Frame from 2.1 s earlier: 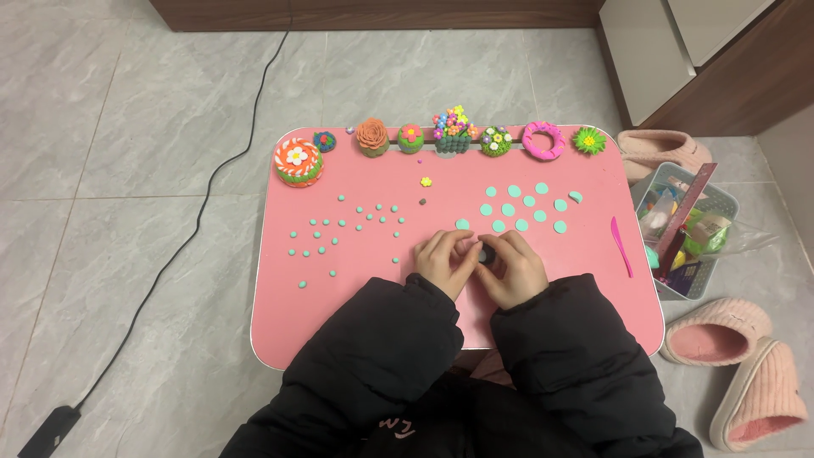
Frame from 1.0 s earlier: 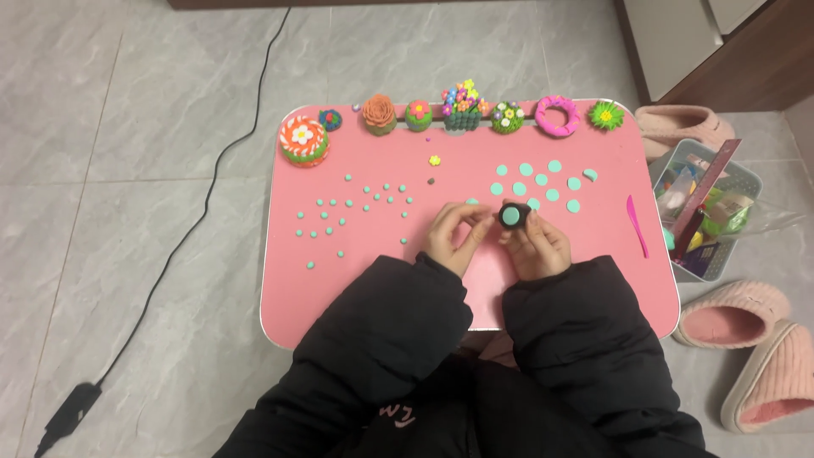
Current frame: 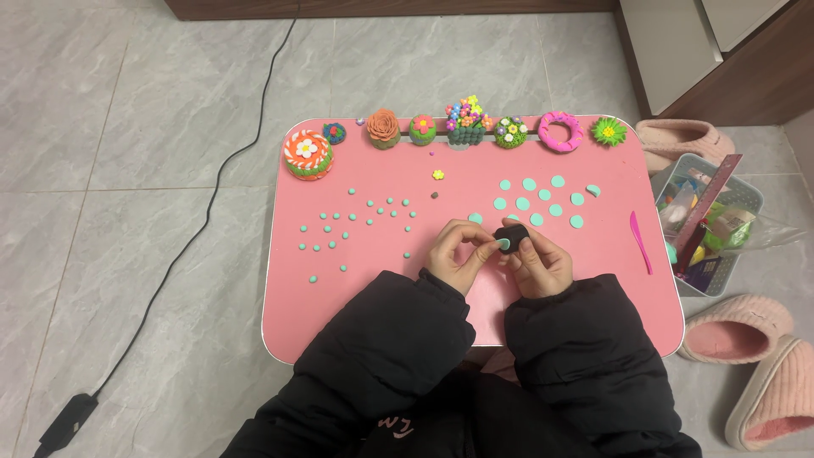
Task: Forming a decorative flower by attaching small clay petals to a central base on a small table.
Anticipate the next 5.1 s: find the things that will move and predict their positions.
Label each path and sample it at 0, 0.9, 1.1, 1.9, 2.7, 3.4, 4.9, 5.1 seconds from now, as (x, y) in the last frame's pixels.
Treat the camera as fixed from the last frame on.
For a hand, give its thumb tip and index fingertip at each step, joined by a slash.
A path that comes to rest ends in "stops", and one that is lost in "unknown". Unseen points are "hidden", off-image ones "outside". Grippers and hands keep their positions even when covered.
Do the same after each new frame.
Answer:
black bottle cap: (511, 238) (534, 235) (533, 236) (533, 237) (533, 236) (532, 237) (569, 244) (570, 245)
mint clay disc: (504, 243) (472, 182) (479, 181) (476, 193) stops
mint clay piece: (301, 246) (301, 246) (301, 246) (301, 246) (301, 246) hidden (506, 260) (503, 250)
left hand: (498, 243)/(492, 240) (465, 186)/(464, 183) (471, 190)/(473, 183) (458, 194)/(457, 188) (480, 188)/(483, 177) (366, 217)/(369, 205) (503, 269)/(505, 261) (500, 260)/(503, 252)
right hand: (523, 240)/(512, 222) (548, 236)/(534, 218) (546, 238)/(534, 220) (545, 239)/(533, 220) (544, 239)/(533, 220) (543, 243)/(531, 222) (580, 252)/(582, 233) (567, 250)/(575, 227)

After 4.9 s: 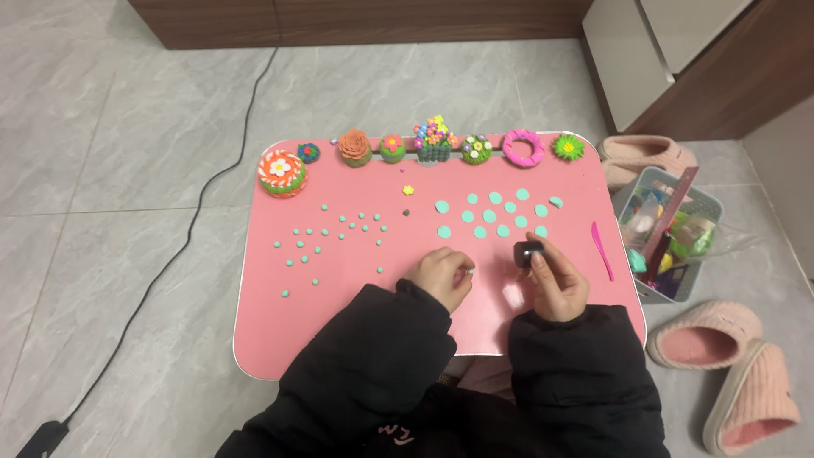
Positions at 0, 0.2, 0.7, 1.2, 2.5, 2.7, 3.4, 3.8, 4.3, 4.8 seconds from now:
black bottle cap: (528, 253) (525, 253) (473, 258) (469, 262) (488, 263) (514, 257) (552, 262) (571, 265) stops
mint clay piece: (471, 270) (469, 260) hidden hidden (482, 268) (485, 260) (430, 209) (433, 216) (432, 226) (441, 226)
mint clay disc: (444, 232) (444, 232) (444, 232) (444, 232) (444, 232) (444, 232) (444, 232) (449, 229) (455, 226) (461, 231)
left hand: (467, 279)/(469, 271) (465, 270)/(468, 262) (453, 251)/(453, 248) (457, 260)/(455, 260) (479, 269)/(472, 263) (479, 265)/(474, 258) (425, 213)/(424, 201) (428, 220)/(429, 206) (428, 226)/(427, 220) (439, 232)/(437, 219)
right hand: (539, 260)/(540, 242) (524, 258)/(530, 236) (464, 268)/(468, 241) (459, 279)/(463, 252) (507, 258)/(483, 255) (532, 256)/(517, 248) (520, 247)/(523, 232) (445, 231)/(445, 223) (458, 226)/(461, 219) (461, 233)/(466, 220)

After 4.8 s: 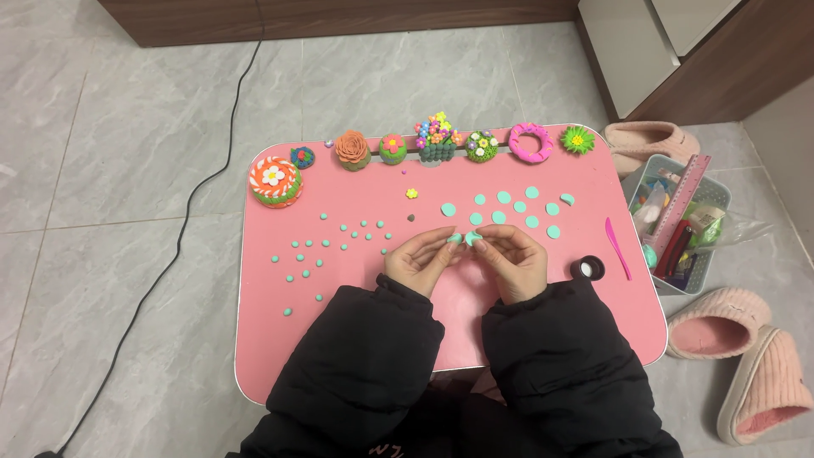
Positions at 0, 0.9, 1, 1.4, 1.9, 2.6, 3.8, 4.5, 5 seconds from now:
mint clay disc: (487, 233) (487, 233) (487, 233) (488, 234) (489, 236) (488, 236) (475, 244) (469, 252) hidden
left hand: (454, 245)/(451, 230) (452, 250)/(457, 238) (452, 252)/(458, 240) (458, 251)/(454, 238) (453, 248)/(449, 237) (451, 249)/(449, 238) (461, 253)/(454, 243) (462, 257)/(457, 249) (451, 250)/(448, 239)
right hand: (477, 244)/(481, 230) (471, 245)/(472, 237) (470, 244)/(471, 237) (470, 244)/(468, 237) (502, 234)/(503, 229) (495, 238)/(498, 236) (484, 245)/(486, 238) (476, 253)/(479, 243) (506, 224)/(506, 219)

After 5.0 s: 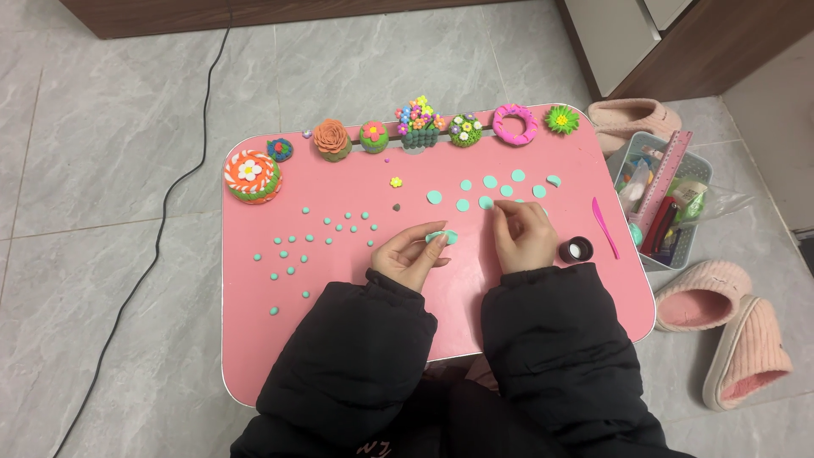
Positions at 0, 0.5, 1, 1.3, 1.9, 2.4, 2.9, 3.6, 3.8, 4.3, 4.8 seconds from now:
mint clay disc: (486, 202) (481, 203) (470, 223) (456, 236) hidden hidden hidden hidden hidden hidden hidden
mint clay disc: (521, 207) (521, 207) (521, 207) (521, 207) (521, 207) (521, 207) (495, 219) (456, 236) hidden hidden hidden
left hand: (443, 239)/(440, 228) (440, 239)/(440, 228) (445, 243)/(441, 233) (449, 246)/(443, 238) (448, 239)/(445, 230) (449, 242)/(444, 232) (452, 246)/(446, 236) (457, 244)/(447, 231) (457, 245)/(449, 232) (457, 245)/(451, 236) (460, 249)/(454, 240)
right hand: (497, 210)/(497, 205) (487, 206)/(491, 206) (474, 229)/(479, 217) (463, 241)/(470, 228) (459, 250)/(461, 230) (525, 207)/(526, 200) (523, 206)/(528, 206) (466, 238)/(476, 224) (466, 240)/(475, 225) (510, 211)/(511, 206) (553, 213)/(558, 217)

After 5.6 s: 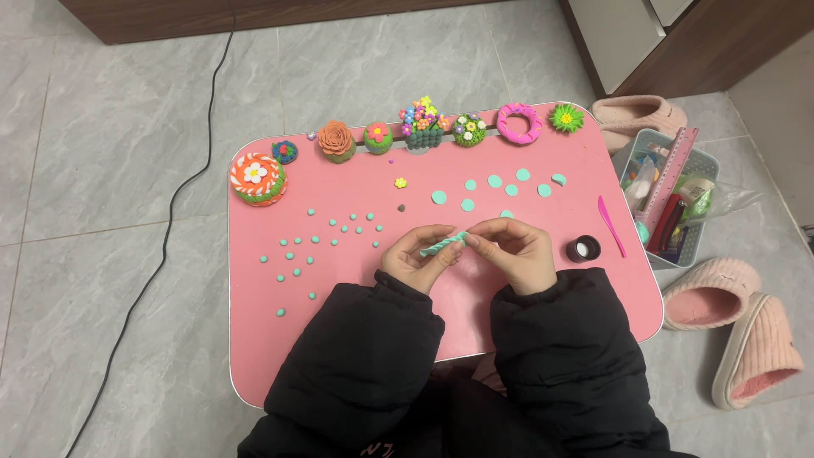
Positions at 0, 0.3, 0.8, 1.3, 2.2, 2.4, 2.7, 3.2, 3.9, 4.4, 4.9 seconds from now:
mint clay disc: (506, 215) (506, 215) (506, 215) (503, 217) (463, 242) (464, 242) hidden hidden hidden hidden hidden
mint clay disc: (468, 205) (468, 205) (468, 205) (468, 205) (468, 205) (468, 205) (468, 205) (469, 206) (460, 238) stops
right hand: (467, 241)/(472, 231) (468, 244)/(472, 235) (520, 213)/(521, 208) (510, 217)/(515, 217) (469, 246)/(475, 227) (472, 245)/(476, 227) (488, 213)/(490, 207) (473, 209)/(477, 206) (467, 238)/(469, 224) stops

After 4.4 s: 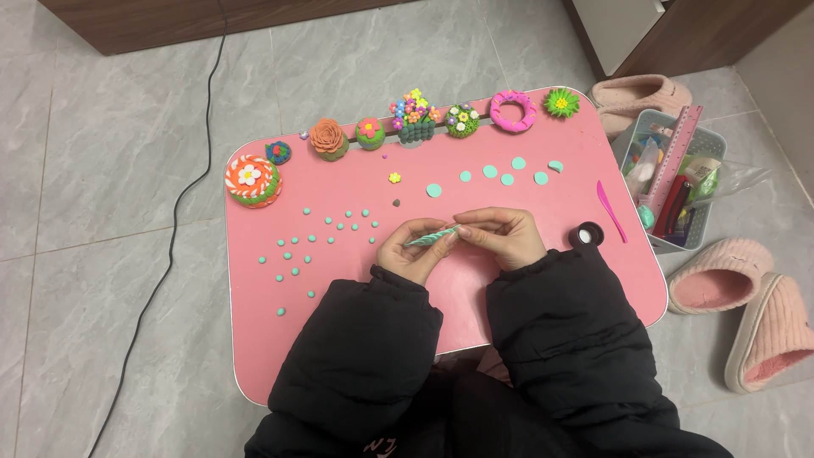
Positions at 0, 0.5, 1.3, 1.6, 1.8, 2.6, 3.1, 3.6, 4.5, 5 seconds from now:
mint clay disc: (434, 190) (434, 190) (434, 190) (429, 190) (428, 195) (454, 222) (451, 229) hidden hidden hidden
mint clay disc: (466, 176) (466, 176) (466, 176) (466, 176) (466, 176) (466, 176) (466, 176) (466, 176) (462, 186) (455, 216)
right hand: (463, 234)/(463, 217) (466, 234)/(467, 213) (466, 190)/(465, 187) (432, 195)/(433, 188) (435, 197)/(436, 192) (462, 225)/(467, 211) (459, 231)/(463, 216) (474, 201)/(473, 198) (461, 196)/(467, 183) (460, 219)/(463, 208)

